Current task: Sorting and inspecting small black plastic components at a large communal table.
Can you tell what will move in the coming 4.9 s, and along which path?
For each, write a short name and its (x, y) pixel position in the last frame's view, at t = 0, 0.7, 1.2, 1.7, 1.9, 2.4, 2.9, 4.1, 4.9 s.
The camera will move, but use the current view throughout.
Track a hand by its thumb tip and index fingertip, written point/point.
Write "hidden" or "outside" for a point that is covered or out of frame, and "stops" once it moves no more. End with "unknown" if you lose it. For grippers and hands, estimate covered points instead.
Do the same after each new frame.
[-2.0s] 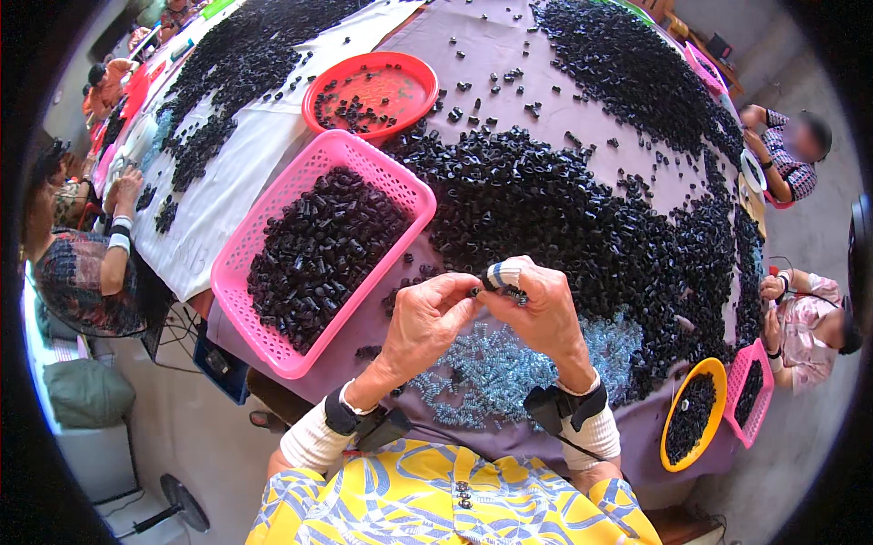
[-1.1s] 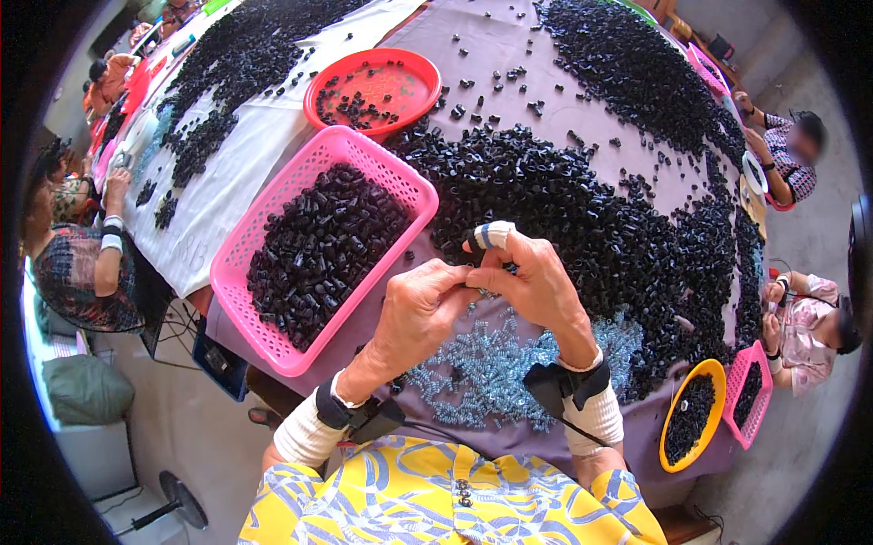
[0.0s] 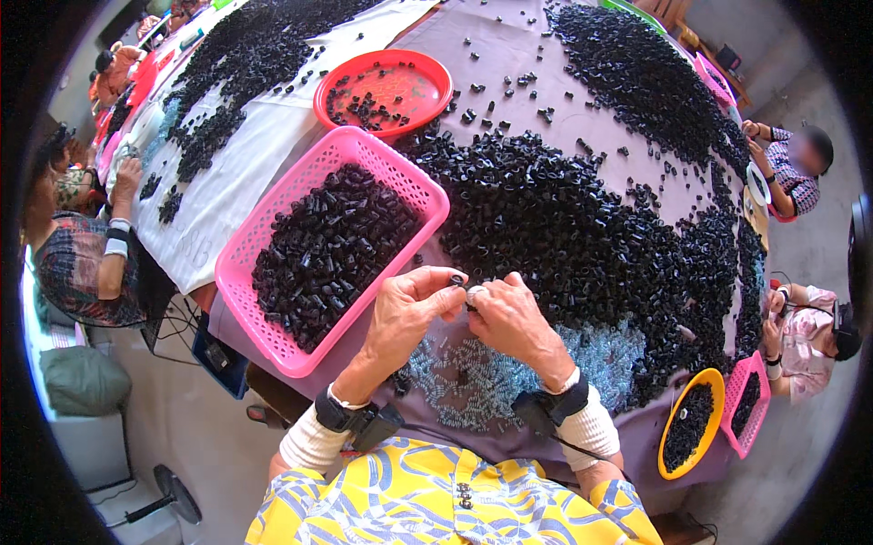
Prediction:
small black plastic component: (457, 281) (485, 278) (472, 268) (472, 272) (477, 270) (488, 271) (493, 277) stops
left hand: (459, 292)/(462, 280) (486, 289)/(491, 278) (479, 278)/(485, 266) (483, 283)/(485, 267) (486, 280)/(489, 262) (493, 283)/(496, 265) (494, 286)/(496, 264) (483, 287)/(494, 262) (492, 293)/(497, 268)
right hand: (477, 310)/(476, 302) (497, 304)/(503, 293) (508, 304)/(515, 276) (498, 285)/(505, 275) (500, 291)/(505, 282) (514, 284)/(526, 268) (509, 282)/(519, 268) stops

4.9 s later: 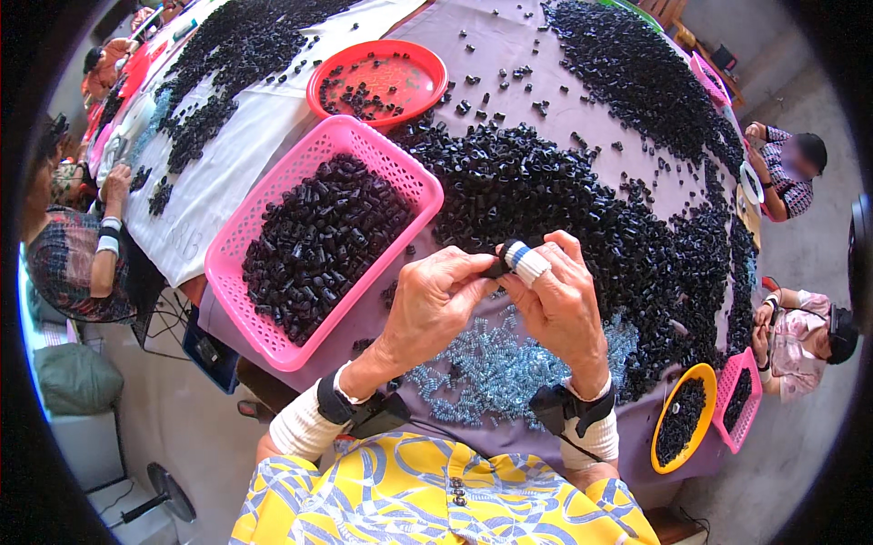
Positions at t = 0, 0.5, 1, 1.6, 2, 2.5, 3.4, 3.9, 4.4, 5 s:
small black plastic component: (491, 271) (492, 273) (488, 259) (489, 264) (488, 270) (486, 277) (495, 276) (497, 275) (503, 283) (501, 286)
handful of black plastic caps: hidden hidden (513, 267) (532, 278) hidden hidden hidden hidden hidden hidden
left hand: (488, 285)/(493, 259) (488, 287)/(495, 266) (488, 270)/(497, 254) (492, 272)/(493, 252) (488, 280)/(490, 261) (488, 287)/(491, 266) (490, 287)/(497, 263) (489, 288)/(500, 265) (491, 296)/(506, 274) (491, 295)/(502, 278)
right hand: (504, 278)/(511, 258) (504, 280)/(510, 267) (504, 282)/(512, 262) (508, 280)/(517, 260) (506, 283)/(513, 270) (502, 298)/(508, 278) (505, 285)/(518, 270) (511, 284)/(520, 275) (514, 294)/(524, 287) (506, 302)/(517, 292)

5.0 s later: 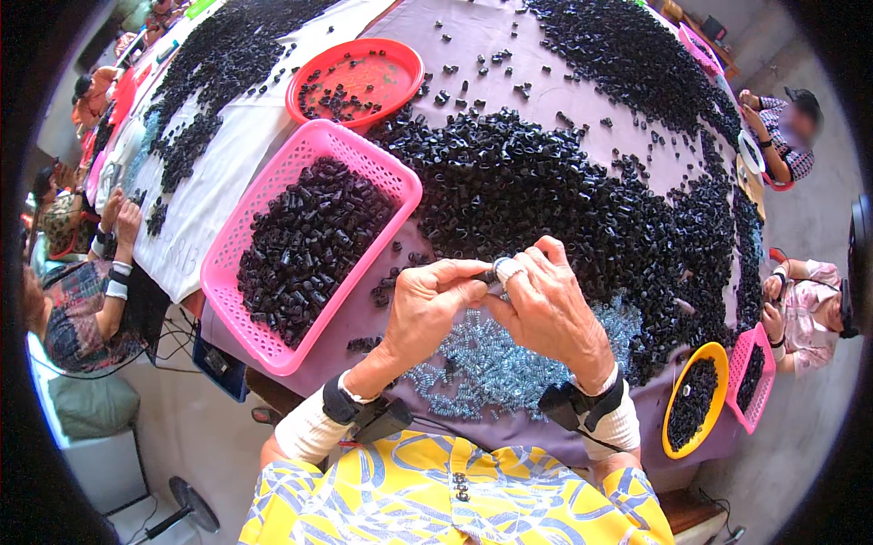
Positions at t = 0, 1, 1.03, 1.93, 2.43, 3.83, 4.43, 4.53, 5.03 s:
small black plastic component: hidden hidden hidden hidden hidden (464, 272) (425, 261) (434, 257) (430, 241)
left hand: (478, 286)/(488, 268) (472, 271)/(483, 274) (472, 272)/(483, 276) (385, 227)/(414, 229) (358, 243)/(383, 249) (450, 271)/(455, 262) (409, 265)/(418, 252) (421, 262)/(428, 247) (420, 249)/(429, 226)
right hand: (494, 292)/(504, 282) (476, 286)/(497, 262) (477, 286)/(496, 262) (479, 281)/(498, 241) (463, 281)/(458, 277) (473, 279)/(480, 263) (464, 292)/(463, 288) (468, 293)/(469, 292) (478, 281)/(479, 272)

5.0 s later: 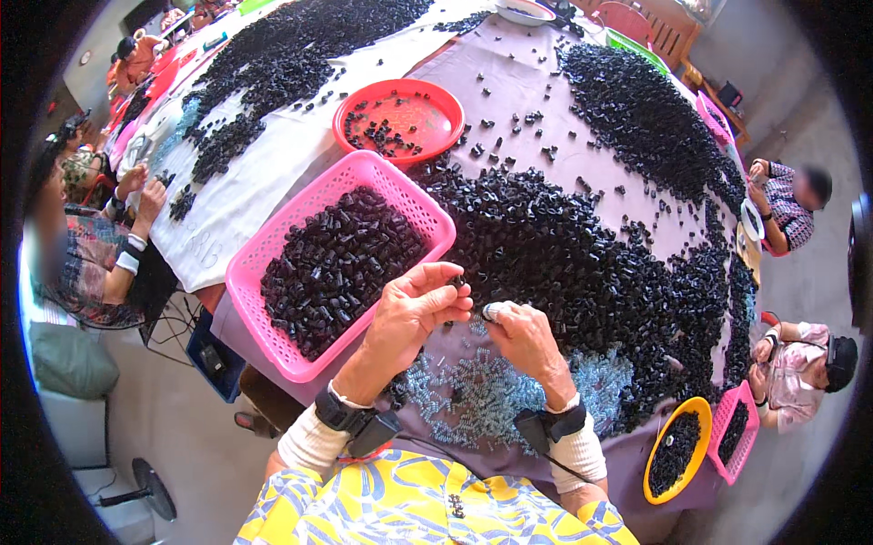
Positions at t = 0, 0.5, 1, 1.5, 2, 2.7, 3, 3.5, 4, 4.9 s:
small black plastic component: (457, 282) (459, 291) (477, 309) (478, 306) (475, 304) (478, 305) (475, 306) (473, 302) (448, 277) (456, 289)
handful of black plastic caps: hidden hidden (519, 316) (521, 309) (516, 298) (521, 300) hidden hidden hidden hidden
left hand: (447, 288)/(457, 269) (452, 298)/(460, 277) (478, 317)/(482, 298) (476, 317)/(482, 297) (469, 314)/(480, 295) (472, 313)/(482, 294) (471, 316)/(478, 297) (472, 313)/(480, 297) (445, 286)/(449, 269) (455, 297)/(458, 280)
right hand: (488, 324)/(490, 316) (466, 341)/(469, 338) (489, 317)/(499, 303) (492, 313)/(494, 293) (490, 302)/(492, 283) (486, 306)/(487, 277) (483, 308)/(483, 280) (481, 302)/(478, 275) (452, 330)/(447, 317) (457, 328)/(448, 319)

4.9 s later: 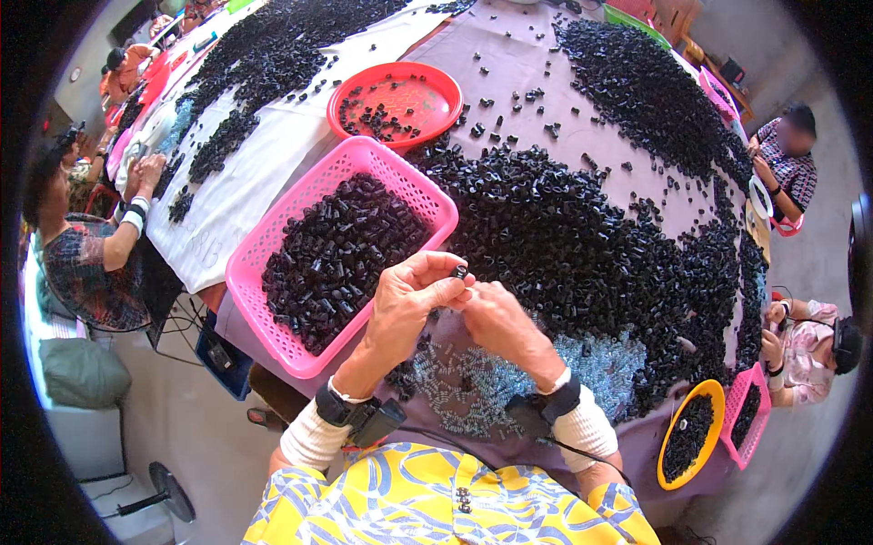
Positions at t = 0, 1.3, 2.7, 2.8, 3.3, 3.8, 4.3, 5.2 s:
small black plastic component: (460, 272) (487, 280) (506, 286) (506, 287) (508, 295) (511, 299) (515, 297) hidden
left hand: (458, 281)/(461, 263) (483, 284)/(487, 274) (496, 297)/(505, 277) (496, 297)/(506, 277) (496, 308)/(512, 285) (499, 310)/(514, 287) (507, 309)/(520, 287) (508, 296)/(513, 298)
right hand: (464, 313)/(454, 304) (498, 300)/(507, 288) (519, 294)/(526, 281) (519, 295)/(526, 282) (525, 306)/(526, 296) (524, 307)/(530, 303) (531, 308)/(535, 302) (506, 305)/(528, 281)

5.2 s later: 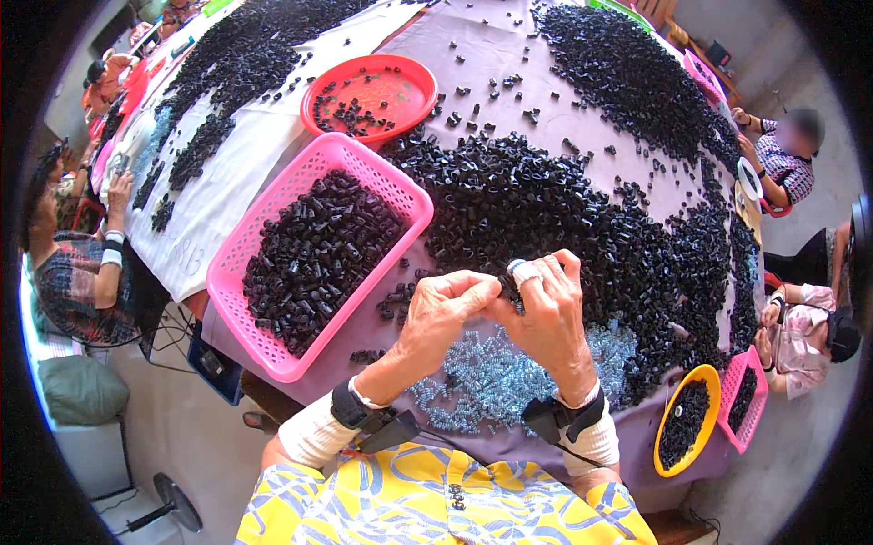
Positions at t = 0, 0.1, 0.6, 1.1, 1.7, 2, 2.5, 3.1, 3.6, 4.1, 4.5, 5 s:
left hand: (491, 289)/(497, 291) (492, 288)/(498, 290) (479, 275)/(493, 291) (346, 227)/(375, 237) (319, 249)/(344, 262) (343, 253)/(364, 267) (353, 259)/(374, 275) (356, 274)/(376, 288) (388, 299)/(399, 309) (415, 334)/(418, 333) (416, 323)/(421, 323) (389, 353)/(380, 340)
right hand: (490, 298)/(511, 272) (491, 298)/(512, 277) (488, 300)/(509, 292) (473, 317)/(493, 284) (382, 388)/(363, 375) (408, 341)/(395, 323) (483, 326)/(485, 319) (450, 392)/(444, 384) (474, 355)/(475, 355) (460, 376)/(453, 373) (459, 379)/(457, 377) (483, 349)/(483, 325)

